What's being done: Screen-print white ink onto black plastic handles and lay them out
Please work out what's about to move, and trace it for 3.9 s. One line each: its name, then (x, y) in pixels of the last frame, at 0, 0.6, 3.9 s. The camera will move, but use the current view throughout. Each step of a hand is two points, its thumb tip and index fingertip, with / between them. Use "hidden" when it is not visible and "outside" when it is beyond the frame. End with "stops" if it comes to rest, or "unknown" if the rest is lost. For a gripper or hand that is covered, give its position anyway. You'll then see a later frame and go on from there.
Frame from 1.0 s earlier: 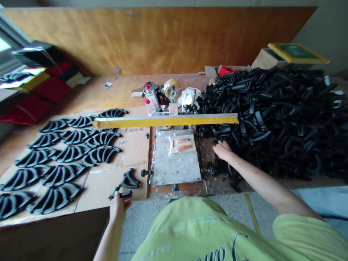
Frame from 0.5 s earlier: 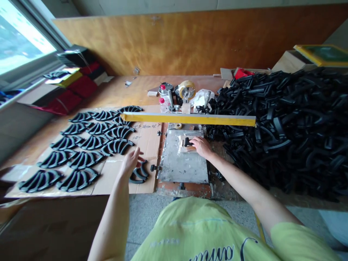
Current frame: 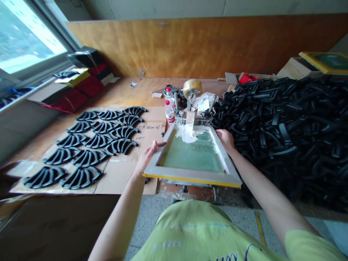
small wooden squeegee: (190, 118) (189, 146) (189, 117)
left hand: (158, 142)/(165, 142) (168, 160)/(167, 155) unknown
right hand: (216, 130)/(213, 127) (192, 145)/(192, 147) (215, 129)/(212, 125)

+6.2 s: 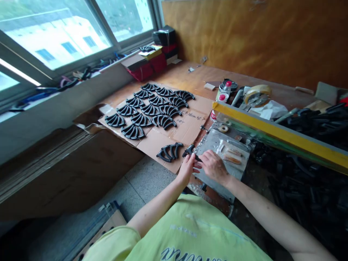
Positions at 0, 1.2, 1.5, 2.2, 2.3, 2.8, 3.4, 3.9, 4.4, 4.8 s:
yellow-edged printing screen: (272, 136) (272, 136) (272, 136) (272, 136) (272, 136) (272, 136) (272, 136) (272, 136) (224, 159) (219, 163)
small wooden squeegee: (251, 118) (251, 118) (251, 118) (251, 118) (251, 118) (251, 118) (251, 118) (251, 118) (251, 118) (238, 136)
bunch of black plastic handles: (173, 151) (167, 150) (167, 150) (163, 135) (161, 134) (155, 133) stops
black plastic handle: (163, 157) (157, 156) (157, 155) (154, 134) (152, 132) (148, 132) stops
black plastic handle: (192, 154) (178, 146) (178, 146) (171, 138) (168, 137) (161, 138) stops
left hand: (194, 153)/(197, 159) (167, 159)/(166, 155) (167, 156)/(166, 155) (161, 141)/(159, 138) (158, 138)/(157, 136) (154, 138)/(152, 137) (190, 146)/(189, 144) (209, 128)/(207, 126) (207, 132)/(209, 135) (203, 152)/(201, 146)
right hand: (200, 161)/(199, 159) (173, 153)/(175, 150) (173, 153)/(177, 152) (160, 146)/(163, 144) (157, 144)/(159, 142) (175, 143)/(173, 140) (256, 206)/(248, 192) (236, 158)/(233, 154) (271, 155)/(265, 149) (239, 137)/(239, 134)

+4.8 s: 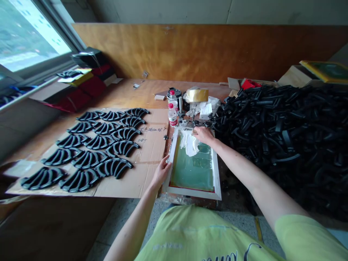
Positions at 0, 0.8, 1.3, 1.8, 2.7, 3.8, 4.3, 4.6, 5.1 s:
yellow-edged printing screen: (193, 162) (193, 162) (197, 158) (209, 131) stops
small wooden squeegee: (195, 133) (193, 149) (196, 118) stops
black plastic handle: hidden hidden hidden (195, 148) (181, 163) hidden hidden (179, 172) (174, 185)
white wiping cloth: hidden hidden hidden hidden hidden hidden (216, 113) (205, 132) (178, 177)
left hand: (172, 162)/(170, 156) (172, 162)/(170, 157) (164, 147)/(169, 146) (179, 147)/(182, 148) (185, 165)/(185, 171) unknown
right hand: (195, 134)/(195, 132) (196, 150)/(194, 152) (213, 120)/(213, 114) (199, 154)/(198, 151) (222, 161)/(220, 161) unknown

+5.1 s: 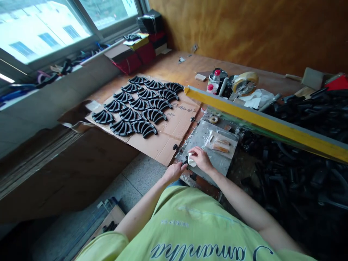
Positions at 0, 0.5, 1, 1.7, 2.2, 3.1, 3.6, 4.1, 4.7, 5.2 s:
black plastic handle: (185, 164) (186, 164) (187, 163) (194, 161) (196, 162) (201, 158) (221, 170) (240, 173) hidden hidden
white wiping cloth: (192, 159) (195, 165) (207, 163) (197, 149) (196, 147) (249, 149) (261, 104) hidden hidden hidden
black plastic handle: hidden hidden hidden hidden hidden hidden hidden (324, 139) (262, 140) (218, 141)
left hand: (186, 165)/(182, 168) (187, 165)/(182, 169) (187, 165)/(184, 170) (200, 168)/(197, 168) (201, 168)/(198, 169) (207, 161)/(202, 164) (230, 170)/(224, 173) (250, 175)/(242, 171) (200, 158)/(198, 156) (195, 150)/(195, 149)
right hand: (191, 156)/(188, 154) (192, 162)/(193, 162) (204, 160)/(203, 157) (199, 149)/(203, 153) (198, 147)/(202, 151) (246, 148)/(249, 149) (263, 112)/(265, 104) (334, 138)/(319, 134) (272, 146)/(269, 139) (222, 145)/(217, 139)

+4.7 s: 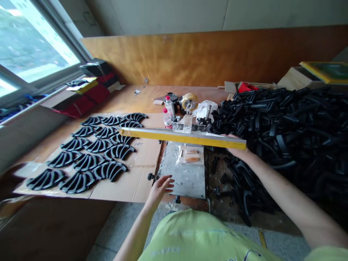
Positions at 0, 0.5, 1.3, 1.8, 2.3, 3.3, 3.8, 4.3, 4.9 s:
yellow-edged printing screen: (184, 136) (184, 136) (180, 164) (183, 168) (182, 167) (180, 134) stops
small wooden squeegee: (188, 121) (188, 121) (188, 121) (187, 139) (184, 156) (183, 123) stops
black plastic handle: (217, 140) (187, 153) hidden hidden hidden (190, 154) (159, 170) (135, 186) (133, 186)
black plastic handle: hidden hidden hidden hidden hidden hidden hidden (250, 164) (187, 155)
left hand: (172, 178)/(173, 177) (165, 173)/(167, 171) (143, 152)/(155, 151) (161, 171)/(161, 164) (161, 171)/(162, 164) (141, 129)/(153, 127) (160, 170)/(164, 173) (139, 185)/(135, 197) (148, 139)/(152, 141)
right hand: (224, 142)/(220, 137) (191, 156)/(186, 153) unknown

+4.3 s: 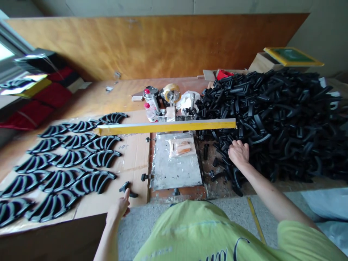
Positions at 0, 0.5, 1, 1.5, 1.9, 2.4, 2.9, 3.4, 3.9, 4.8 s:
yellow-edged printing screen: (169, 126) (169, 126) (172, 126) (171, 157) (176, 161) (176, 160) (175, 161) (171, 125) stops
small wooden squeegee: (170, 113) (170, 113) (170, 113) (170, 113) (168, 130) (171, 149) (167, 140) (169, 114) stops
black plastic handle: (128, 191) (126, 191) (124, 192) (120, 193) stops
black plastic handle: (236, 144) (179, 147) (178, 147) hidden hidden hidden hidden (181, 147) (145, 175) (122, 195)
left hand: (133, 188)/(130, 202) (133, 137)/(138, 139) (127, 124)/(139, 126) (135, 151)/(146, 149) (154, 167)/(153, 161) (154, 166)/(154, 162) (153, 166)/(153, 161) (125, 128)/(140, 125) (146, 176)/(155, 182) (139, 151)/(140, 157)
right hand: (230, 149)/(229, 151) (178, 149)/(175, 148) (177, 150)/(173, 144) unknown

